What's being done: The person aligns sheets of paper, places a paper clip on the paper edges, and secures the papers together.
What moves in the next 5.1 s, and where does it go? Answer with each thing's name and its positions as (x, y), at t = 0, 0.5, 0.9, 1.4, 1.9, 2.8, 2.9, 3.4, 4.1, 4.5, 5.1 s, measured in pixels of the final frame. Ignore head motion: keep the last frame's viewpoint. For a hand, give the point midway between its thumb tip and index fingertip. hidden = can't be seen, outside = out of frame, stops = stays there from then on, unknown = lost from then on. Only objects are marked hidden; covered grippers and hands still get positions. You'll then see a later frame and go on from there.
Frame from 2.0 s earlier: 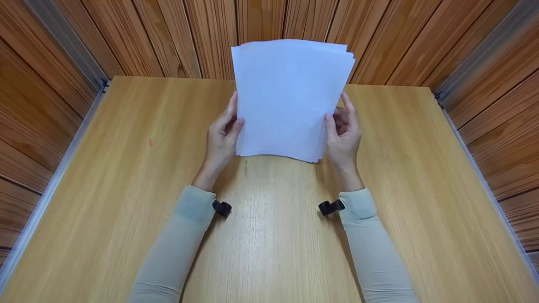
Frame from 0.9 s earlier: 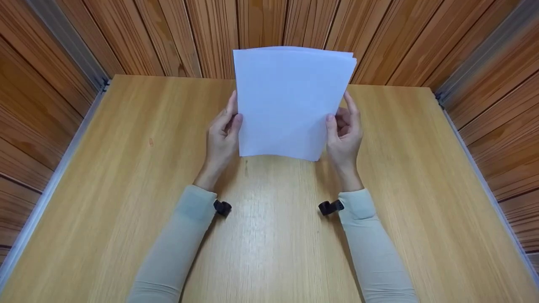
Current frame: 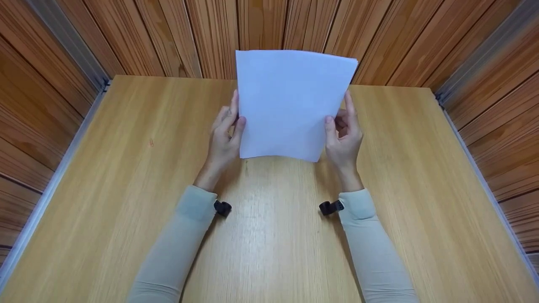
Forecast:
right hand: (342, 106) (339, 108) (338, 108) (337, 109) (340, 108) (344, 104) (345, 103) (349, 100) (355, 91) (357, 81) (354, 73)

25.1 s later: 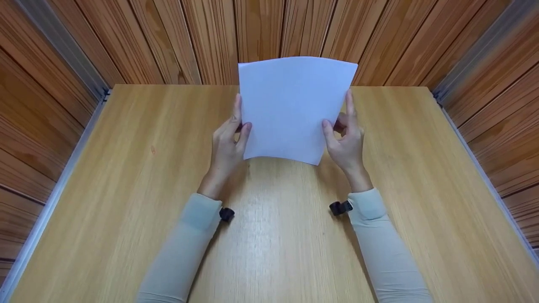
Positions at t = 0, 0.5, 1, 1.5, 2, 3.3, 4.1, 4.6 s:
left hand: (248, 111) (247, 111) (248, 112) (250, 117) (248, 114) (252, 122) (246, 114) (247, 118)
right hand: (340, 108) (337, 110) (337, 111) (337, 111) (336, 112) (333, 114) stops

